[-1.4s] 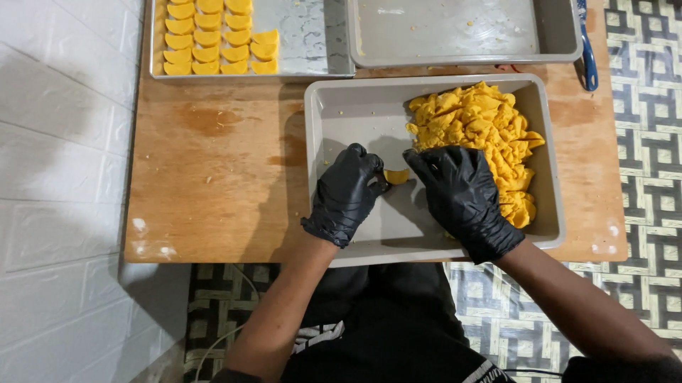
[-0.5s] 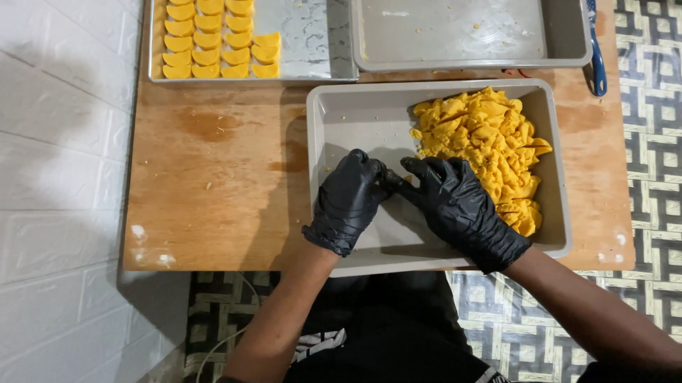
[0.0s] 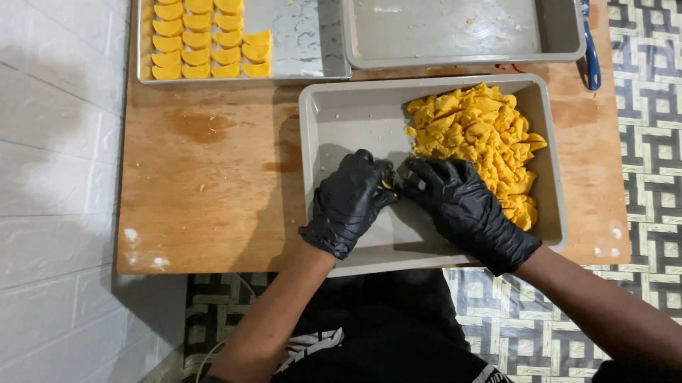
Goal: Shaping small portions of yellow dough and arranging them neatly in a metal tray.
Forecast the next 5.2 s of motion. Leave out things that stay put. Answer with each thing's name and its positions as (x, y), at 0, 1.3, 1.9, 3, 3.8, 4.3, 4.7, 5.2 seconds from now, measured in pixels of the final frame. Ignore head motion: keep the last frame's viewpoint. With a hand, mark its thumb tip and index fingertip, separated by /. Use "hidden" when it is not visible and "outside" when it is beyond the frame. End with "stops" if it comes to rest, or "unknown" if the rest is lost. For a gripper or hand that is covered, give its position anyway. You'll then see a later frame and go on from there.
right hand: (404, 198)/(397, 173) (430, 203)/(405, 175) (403, 190)/(404, 165) (395, 189)/(391, 167) (403, 187)/(404, 165) stops

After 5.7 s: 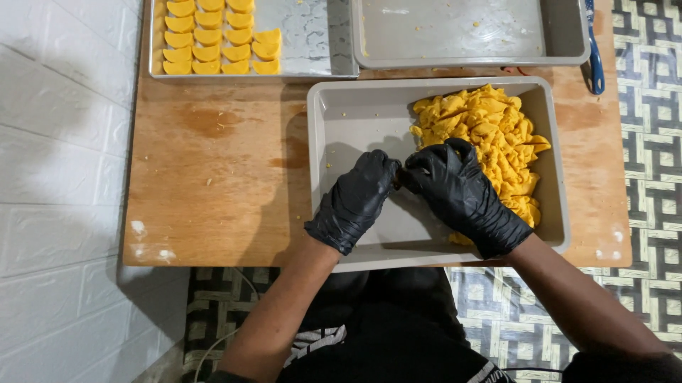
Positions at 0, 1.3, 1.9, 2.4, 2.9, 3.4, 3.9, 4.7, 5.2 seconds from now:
yellow dough crescent: hidden (400, 167) (400, 167) (400, 175) (395, 170) (278, 3) (262, 23) (274, 22) (274, 22)
small metal crescent cutter: (397, 180) (400, 153) (349, 137) (346, 146) (328, 149) (285, 168) (292, 171) (287, 157) (429, 191)
left hand: (392, 184)/(392, 160) (394, 159)/(388, 139) (353, 127)/(354, 113) (353, 126)/(356, 109) (328, 132)/(330, 110) (277, 165)/(283, 142) (285, 171)/(291, 144) (282, 153)/(283, 133) (427, 193)/(434, 194)
right hand: (406, 191)/(417, 186) (417, 166)/(417, 160) (393, 180)/(394, 139) (392, 186)/(395, 160) (381, 181)/(383, 159) (271, 7)/outside (259, 25)/(256, 12) (278, 13)/outside (419, 227)/(427, 164)

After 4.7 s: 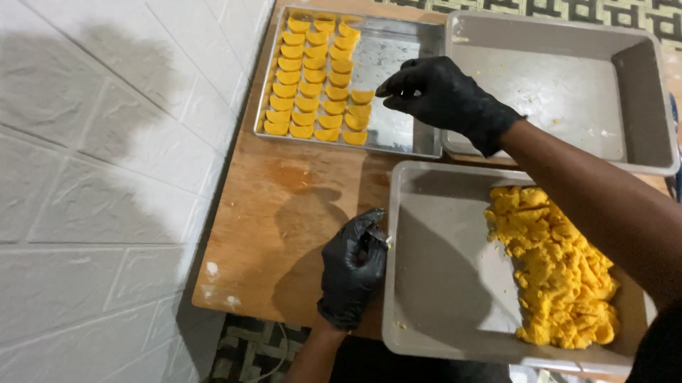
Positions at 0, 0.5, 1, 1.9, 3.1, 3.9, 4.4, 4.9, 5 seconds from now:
small metal crescent cutter: (380, 237) (530, 301) (587, 337) (494, 274) (460, 249) (466, 250) (470, 253) stops
left hand: (376, 233)/(379, 214) (520, 298)/(530, 303) (578, 326)/(570, 339) (491, 269)/(478, 250) (456, 245)/(448, 227) (460, 248)/(452, 230) (465, 252)/(455, 234) (476, 264)/(457, 266) (476, 260)/(454, 261)
right hand: (385, 102)/(377, 90) (519, 340)/(540, 281) (593, 347)/(598, 339) (588, 276)/(589, 275) (508, 235)/(506, 231) (532, 253)/(524, 242) (497, 268)/(495, 259) (522, 291)/(520, 283) (511, 289)/(508, 272)

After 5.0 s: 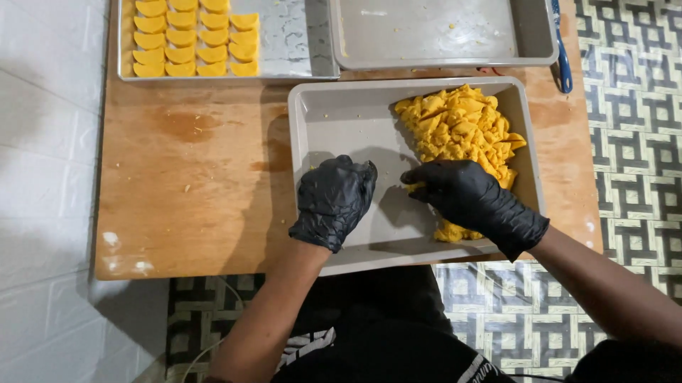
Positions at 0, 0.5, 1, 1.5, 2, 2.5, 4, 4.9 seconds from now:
small yellow dough portion: (412, 187) (413, 188) (414, 189) (400, 171) (383, 161) (371, 175) stops
left hand: (373, 173)/(356, 179) (370, 161)/(354, 175) (379, 168)/(359, 180) (368, 166)/(359, 140) (375, 173)/(372, 142) (374, 174)/(370, 148) (383, 192)/(376, 157) (377, 184)/(369, 154)
right hand: (410, 194)/(406, 179) (387, 183)/(382, 176) (406, 196)/(400, 179) (395, 178)/(393, 162) (377, 167)/(377, 148) (369, 176)/(365, 165) (378, 173)/(373, 159) (383, 181)/(377, 166)

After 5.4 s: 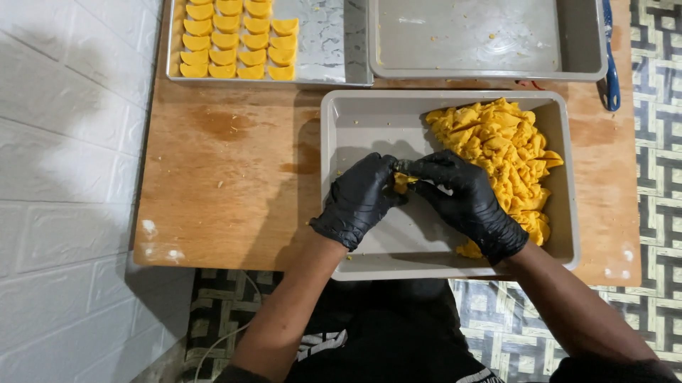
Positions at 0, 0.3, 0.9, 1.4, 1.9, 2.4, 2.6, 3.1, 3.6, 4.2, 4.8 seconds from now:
left hand: (405, 197)/(394, 158) (402, 198)/(393, 159) (412, 189)/(401, 158) (405, 193)/(400, 166) (416, 218)/(386, 181) (401, 188)/(393, 164) (402, 185)/(395, 164) (406, 189)/(398, 169) (406, 188)/(393, 152) (406, 190)/(398, 152) (409, 195)/(398, 171)
right hand: (411, 178)/(410, 167) (409, 189)/(403, 186) (422, 175)/(422, 170) (417, 174)/(419, 169) (418, 178)/(411, 183) (400, 190)/(401, 169) (408, 185)/(406, 171) (406, 184)/(406, 176) (424, 189)/(410, 180) (408, 171)/(398, 160) (419, 184)/(424, 176)

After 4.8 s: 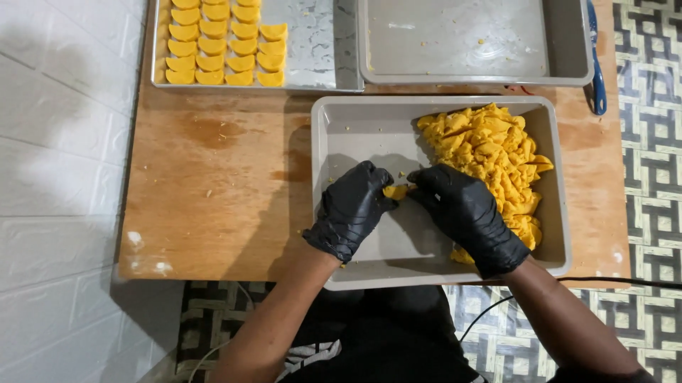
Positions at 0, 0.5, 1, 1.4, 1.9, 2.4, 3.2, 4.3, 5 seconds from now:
left hand: (400, 199)/(389, 176) (390, 196)/(386, 177) (394, 196)/(387, 185) (400, 198)/(391, 186) (394, 185)/(391, 180) (405, 212)/(379, 182) (415, 226)/(378, 192) (400, 211)/(387, 172) (400, 239)/(391, 185)
right hand: (409, 189)/(414, 181) (403, 201)/(403, 195) (415, 195)/(417, 195) (416, 201)/(411, 197) (403, 198)/(403, 181) (409, 184)/(414, 177) (404, 189)/(392, 184) (424, 206)/(415, 187) (435, 202)/(409, 180)

